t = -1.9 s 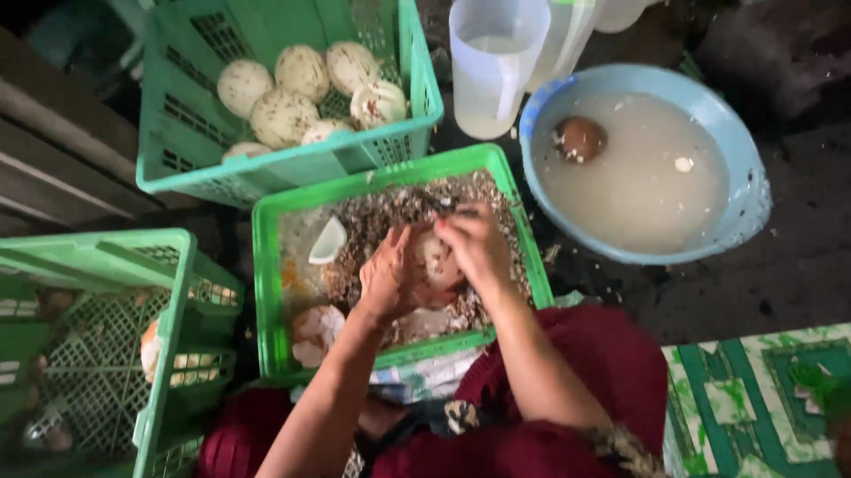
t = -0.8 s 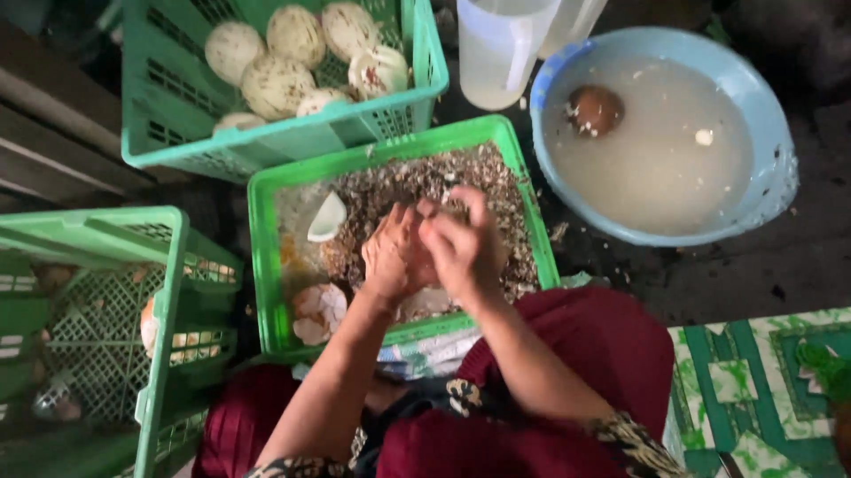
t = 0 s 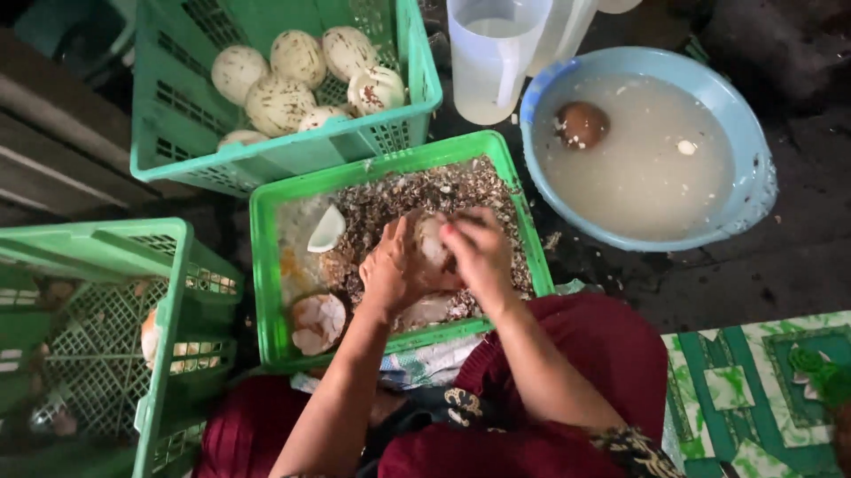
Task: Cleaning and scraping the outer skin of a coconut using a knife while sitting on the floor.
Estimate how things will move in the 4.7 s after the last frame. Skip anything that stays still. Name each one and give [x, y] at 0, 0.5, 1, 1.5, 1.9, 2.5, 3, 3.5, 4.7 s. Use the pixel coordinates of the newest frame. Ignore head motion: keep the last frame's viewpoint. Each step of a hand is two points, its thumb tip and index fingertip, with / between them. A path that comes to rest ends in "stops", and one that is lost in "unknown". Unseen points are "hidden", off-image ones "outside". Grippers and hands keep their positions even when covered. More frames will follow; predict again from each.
dark-bladed knife: [459, 219] [414, 223] [460, 217] [454, 243] hidden hidden hidden [418, 221] hidden
left hand: [448, 283]/[412, 205] [442, 271]/[425, 229] [457, 284]/[402, 225] [441, 269]/[423, 224] [455, 285]/[418, 209] [468, 284]/[411, 222] [458, 287]/[426, 213] [449, 271]/[428, 230] [461, 277]/[422, 216]
right hand: [438, 232]/[436, 225] [423, 234]/[427, 240] [455, 224]/[451, 227] [428, 253]/[429, 249] [429, 244]/[431, 246] [479, 216]/[471, 211] [439, 210]/[458, 208] [428, 235]/[429, 233] [451, 226]/[450, 223]

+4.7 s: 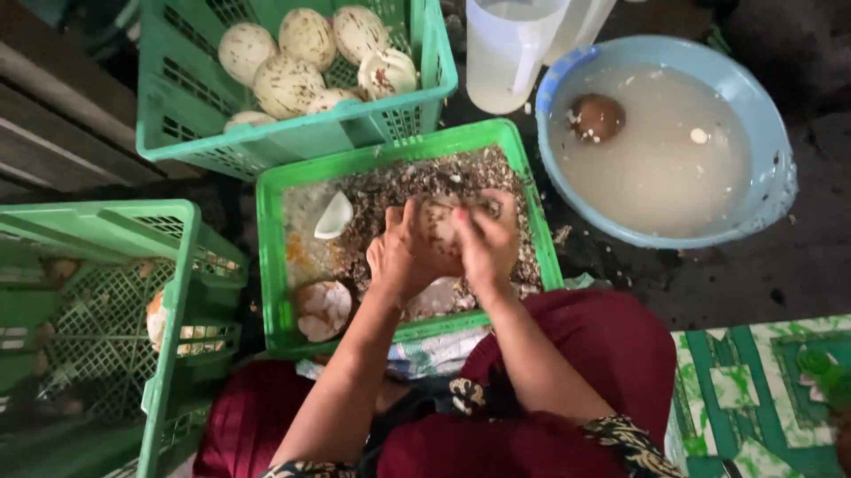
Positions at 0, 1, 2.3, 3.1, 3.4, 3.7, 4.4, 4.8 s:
partly peeled coconut: [441, 236] [453, 238] [438, 230] [448, 228] [466, 225] [463, 221] [417, 249] [426, 244]
dark-bladed knife: hidden hidden [457, 189] hidden hidden hidden [456, 194] [442, 178]
left hand: [463, 265]/[424, 202] [459, 272]/[428, 213] [448, 260]/[417, 190] [464, 236]/[432, 194] [474, 236]/[449, 191] [483, 220]/[454, 179] [434, 287]/[403, 207] [449, 274]/[417, 204]
right hand: [454, 212]/[453, 209] [488, 206]/[481, 202] [461, 206]/[450, 197] [460, 209]/[440, 203] [450, 211]/[430, 205] [435, 214]/[415, 208] [450, 202]/[445, 203] [439, 194]/[440, 205]

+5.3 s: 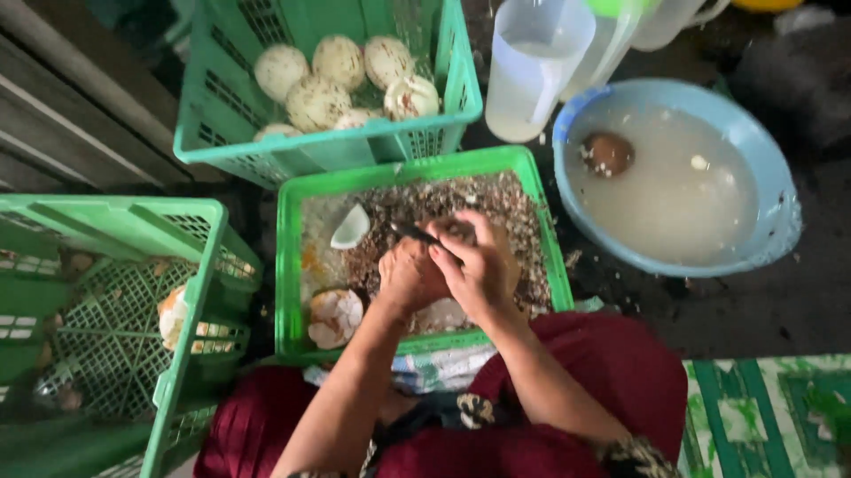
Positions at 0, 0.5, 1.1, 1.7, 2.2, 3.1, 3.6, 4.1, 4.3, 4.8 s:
dark-bladed knife: [419, 235] [477, 205] [475, 209] [477, 205] [476, 192] [433, 219] [473, 216] [454, 229] [446, 234] [425, 248]
left hand: [453, 271]/[434, 256] [457, 275]/[446, 212] [472, 277]/[448, 217] [466, 275]/[435, 208] [463, 279]/[448, 215] [460, 265]/[449, 222] [454, 286]/[418, 215] [476, 300]/[442, 213] [472, 282]/[441, 217] [462, 264]/[442, 218]
right hand: [432, 246]/[430, 229] [473, 214]/[471, 213] [472, 219]/[481, 215] [475, 220]/[467, 224] [472, 208]/[464, 205] [441, 227]/[445, 230] [472, 230]/[470, 227] [462, 251]/[459, 252] [457, 251]/[453, 236] [435, 259]/[437, 246]

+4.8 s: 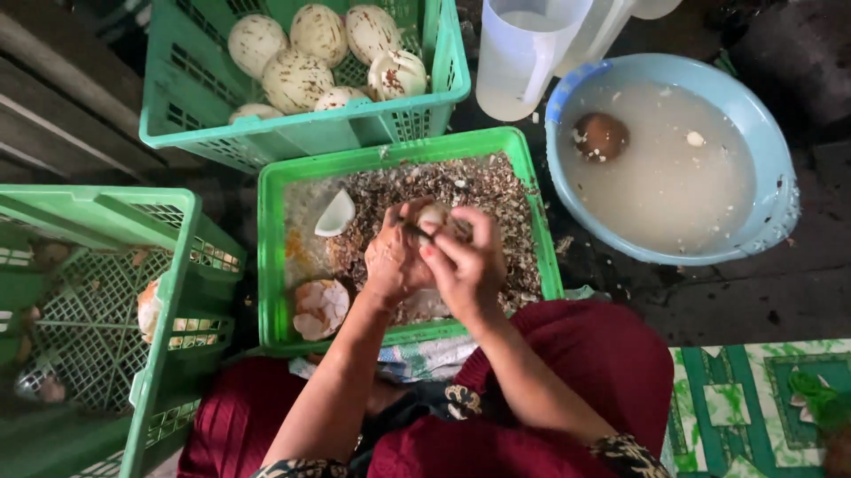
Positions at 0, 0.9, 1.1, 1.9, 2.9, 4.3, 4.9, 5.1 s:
partly peeled coconut: [425, 239] [431, 240] [440, 241] [433, 248] [469, 232] [429, 242] [436, 238] [421, 235]
dark-bladed knife: [416, 231] [417, 218] [466, 193] [438, 224] hidden [406, 224] [459, 215] [457, 223]
left hand: [454, 247]/[434, 199] [462, 270]/[435, 193] [460, 272]/[446, 198] [460, 277]/[443, 199] [473, 254]/[442, 208] [449, 259]/[426, 198] [454, 285]/[420, 190] [429, 280]/[407, 207]
right hand: [426, 242]/[428, 228] [428, 235]/[428, 216] [462, 200]/[465, 195] [441, 238]/[442, 229] [507, 203]/[507, 199] [422, 237]/[425, 227] [479, 210]/[475, 210] [465, 229]/[466, 235]

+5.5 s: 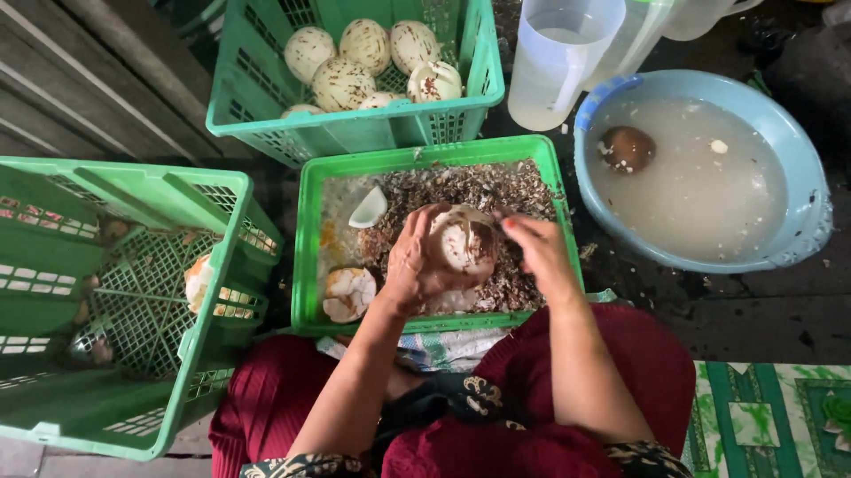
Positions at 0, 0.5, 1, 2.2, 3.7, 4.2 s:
dark-bladed knife: [492, 233] [499, 237] [505, 208] [434, 234] hidden [462, 228]
left hand: [483, 281]/[453, 202] [462, 289]/[439, 205] [488, 283]/[459, 205] [474, 269]/[463, 216] [473, 268]/[466, 207] [476, 258]/[455, 216]
right hand: [497, 216]/[502, 217] [511, 236]/[507, 232] [510, 228]/[508, 224] [444, 246]/[445, 236] [464, 214]/[463, 211] [462, 245]/[469, 236]

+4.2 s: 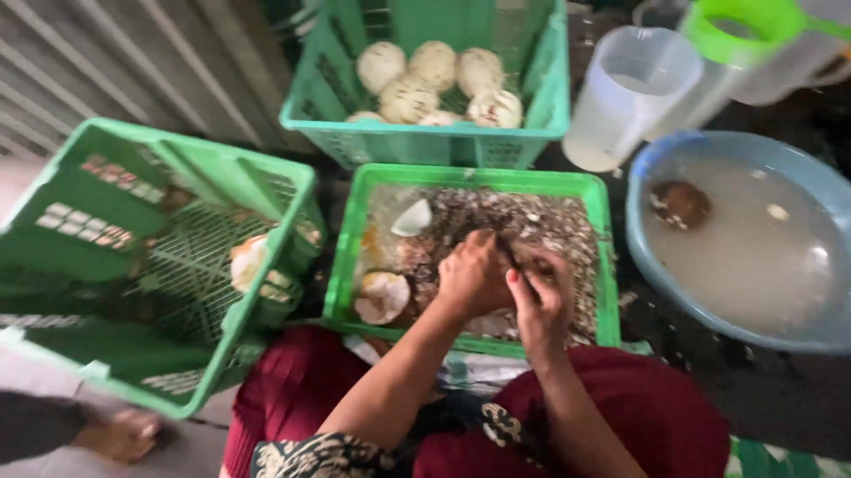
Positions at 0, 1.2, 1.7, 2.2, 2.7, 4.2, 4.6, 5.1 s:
dark-bladed knife: [508, 255] [577, 286] [552, 295] [577, 278] [578, 261] [591, 278] [592, 287] [592, 287]
left hand: [516, 287]/[500, 243] [528, 313]/[511, 226] [514, 278]/[492, 223] [346, 246]/[322, 210] [221, 276]/[233, 289] [223, 326]/[230, 314] [238, 334]/[244, 311] [216, 283]/[192, 266]
right hand: [505, 271]/[513, 264] [589, 292]/[592, 285] [549, 304]/[553, 296] [568, 277]/[566, 267] [588, 261]/[584, 251] [613, 260]/[612, 252] [698, 258]/[697, 263] [675, 248]/[669, 243]

